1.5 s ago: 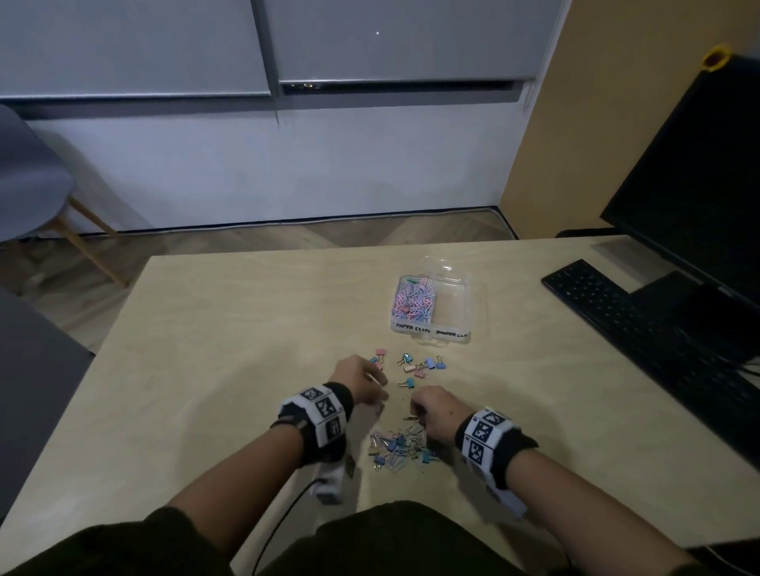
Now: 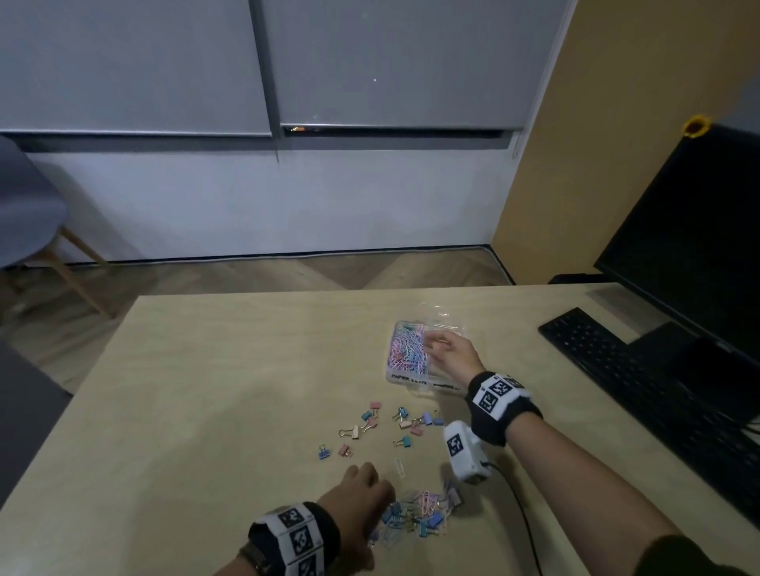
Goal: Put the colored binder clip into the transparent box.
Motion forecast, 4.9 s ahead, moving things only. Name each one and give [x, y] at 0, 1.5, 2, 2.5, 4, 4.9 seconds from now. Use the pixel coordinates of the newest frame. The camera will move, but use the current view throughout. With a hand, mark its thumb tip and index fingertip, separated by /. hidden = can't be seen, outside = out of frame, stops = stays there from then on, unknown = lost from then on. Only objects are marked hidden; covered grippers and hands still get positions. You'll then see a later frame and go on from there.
left hand: [379, 557]/[395, 494] [369, 512]/[383, 503] [372, 485]/[373, 478] [368, 495]/[366, 481] [380, 463]/[384, 474] [397, 492]/[399, 481]
right hand: [435, 348]/[423, 339] [405, 482]/[405, 490] [410, 480]/[400, 463] [393, 500]/[392, 493] [428, 493]/[424, 486] [449, 476]/[450, 479]

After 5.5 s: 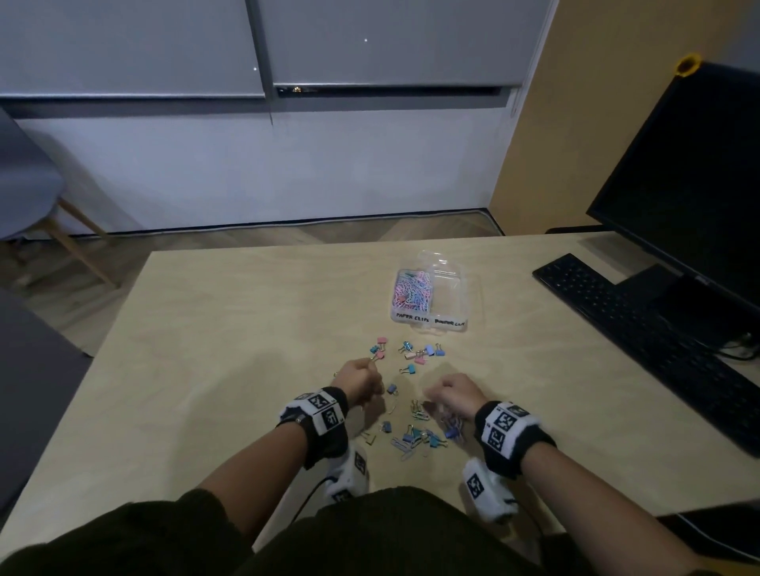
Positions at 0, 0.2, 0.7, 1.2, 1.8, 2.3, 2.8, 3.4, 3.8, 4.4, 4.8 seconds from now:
bunch of colored paper clips: hidden hidden hidden hidden [448, 380] [452, 383] [455, 397] hidden hidden [454, 409] [454, 409]
left hand: [370, 386]/[373, 381] [401, 382]/[395, 388] [403, 388]/[406, 392] [393, 399]/[385, 393] [353, 377]/[354, 382] [354, 375]/[355, 397] [370, 393]/[371, 403] [381, 399]/[383, 396] [383, 403]/[387, 404] [390, 387]/[398, 384] [418, 425]/[415, 423]
right hand: [424, 391]/[434, 398] [420, 414]/[429, 402] [419, 412]/[424, 411] [426, 403]/[431, 402] [452, 385]/[436, 380] [450, 379]/[455, 383] [458, 397]/[459, 396] [438, 429]/[445, 427] [442, 450]/[443, 451] [443, 415]/[441, 415] [460, 427]/[460, 432]

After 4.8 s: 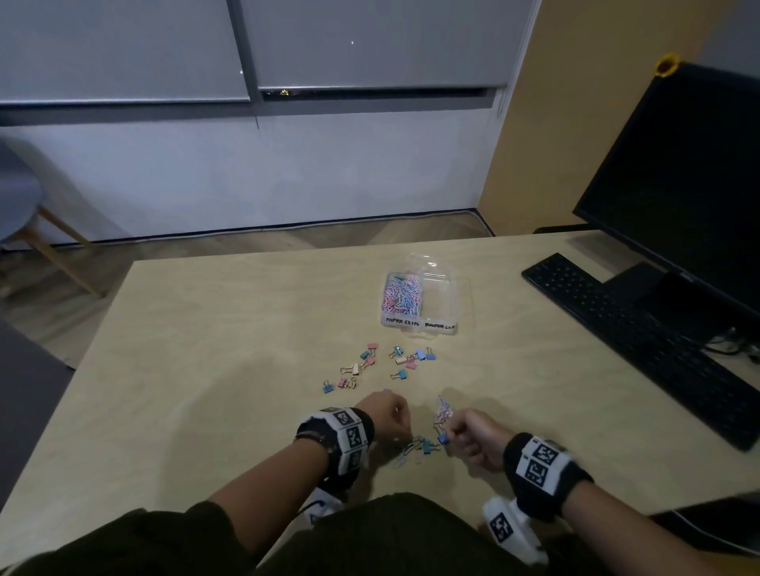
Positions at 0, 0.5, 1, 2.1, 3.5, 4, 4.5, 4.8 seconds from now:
bunch of colored paper clips: [446, 414] [445, 414] hidden [448, 411] [484, 388] hidden hidden hidden
left hand: [410, 431]/[407, 429] [389, 403]/[396, 407] [396, 419]/[390, 412] [379, 416]/[378, 413] [407, 410]/[402, 422] [422, 408]/[407, 404] [436, 432]/[423, 417] [413, 413]/[409, 401]
right hand: [453, 432]/[452, 438] [431, 429]/[427, 430] [397, 431]/[413, 428] [441, 418]/[440, 419] [472, 388]/[472, 395] [471, 401]/[464, 404] [448, 413]/[465, 414] [467, 403]/[468, 409]

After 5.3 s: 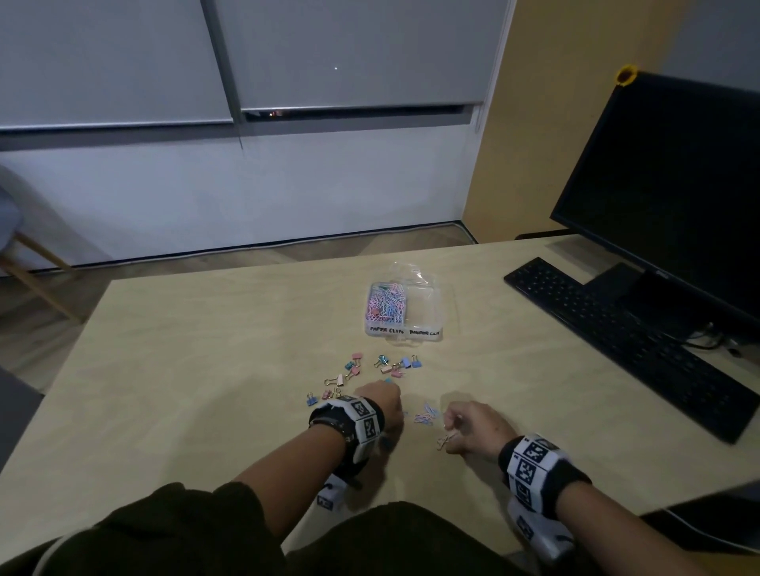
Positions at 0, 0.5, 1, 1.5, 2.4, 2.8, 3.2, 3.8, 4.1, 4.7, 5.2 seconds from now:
bunch of colored paper clips: hidden hidden hidden hidden [351, 385] [349, 390] [348, 395] [346, 402] hidden hidden hidden
bunch of colored paper clips: hidden hidden [473, 414] [472, 411] hidden hidden [479, 391] [462, 413] hidden hidden hidden
left hand: [398, 412]/[389, 411] [396, 394]/[396, 390] [428, 401]/[428, 395] [427, 410]/[413, 403] [358, 370]/[362, 369] [411, 417]/[401, 414] [393, 416]/[386, 413] [363, 391]/[353, 396] [353, 409]/[341, 419] [352, 420]/[361, 414] [337, 373]/[338, 384]
right hand: [445, 447]/[451, 432] [444, 440]/[450, 442] [460, 421]/[463, 429] [464, 406]/[468, 408] [418, 409]/[430, 411] [433, 412]/[425, 417] [471, 394]/[467, 390] [446, 433]/[454, 428] [451, 433]/[454, 435] [388, 421]/[365, 400] [409, 374]/[396, 366]

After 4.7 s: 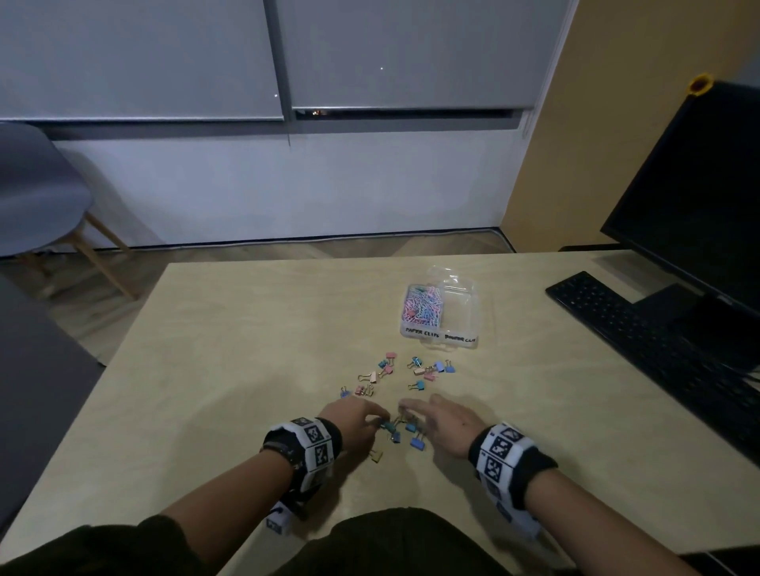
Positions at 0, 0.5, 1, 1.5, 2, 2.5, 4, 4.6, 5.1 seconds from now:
left hand: [384, 417]/[392, 412] [372, 370]/[373, 380] [394, 305]/[401, 313] [388, 257]/[401, 296] [347, 369]/[344, 339] [361, 410]/[375, 389] [378, 440]/[396, 389] [377, 401]/[386, 401] [378, 400]/[387, 392]
right hand: [419, 422]/[397, 399] [443, 378]/[429, 369] [455, 350]/[443, 354] [448, 309]/[442, 307] [467, 322]/[458, 313] [452, 430]/[434, 384] [452, 432]/[469, 371] [414, 410]/[413, 394] [439, 391]/[434, 390]

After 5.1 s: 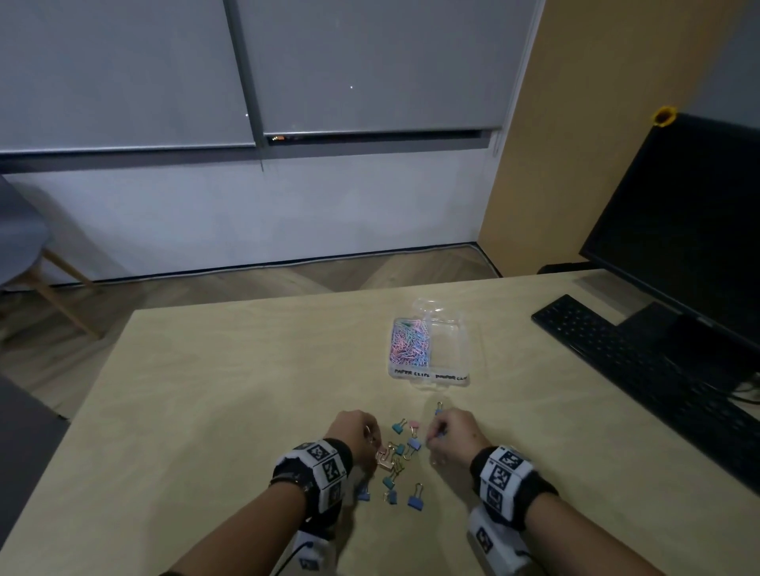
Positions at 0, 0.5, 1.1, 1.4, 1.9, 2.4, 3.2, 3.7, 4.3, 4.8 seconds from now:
transparent plastic clip box: [430, 349] [430, 349] [422, 351] [409, 357] [389, 377] stops
left hand: [371, 454]/[380, 445] [397, 424]/[396, 415] [438, 358]/[439, 347] [434, 371]/[430, 348] [387, 505]/[397, 442] [377, 481]/[381, 473] [417, 400]/[420, 387] [424, 439]/[429, 418] [390, 478]/[402, 471] [385, 468]/[387, 472]
right hand: [435, 439]/[430, 441] [451, 383]/[450, 385] [455, 393]/[445, 381] [455, 407]/[433, 382] [443, 429]/[437, 393] [401, 471]/[405, 450] [436, 468]/[434, 462] [449, 458]/[442, 452] [449, 466]/[445, 463] [414, 352]/[417, 347]

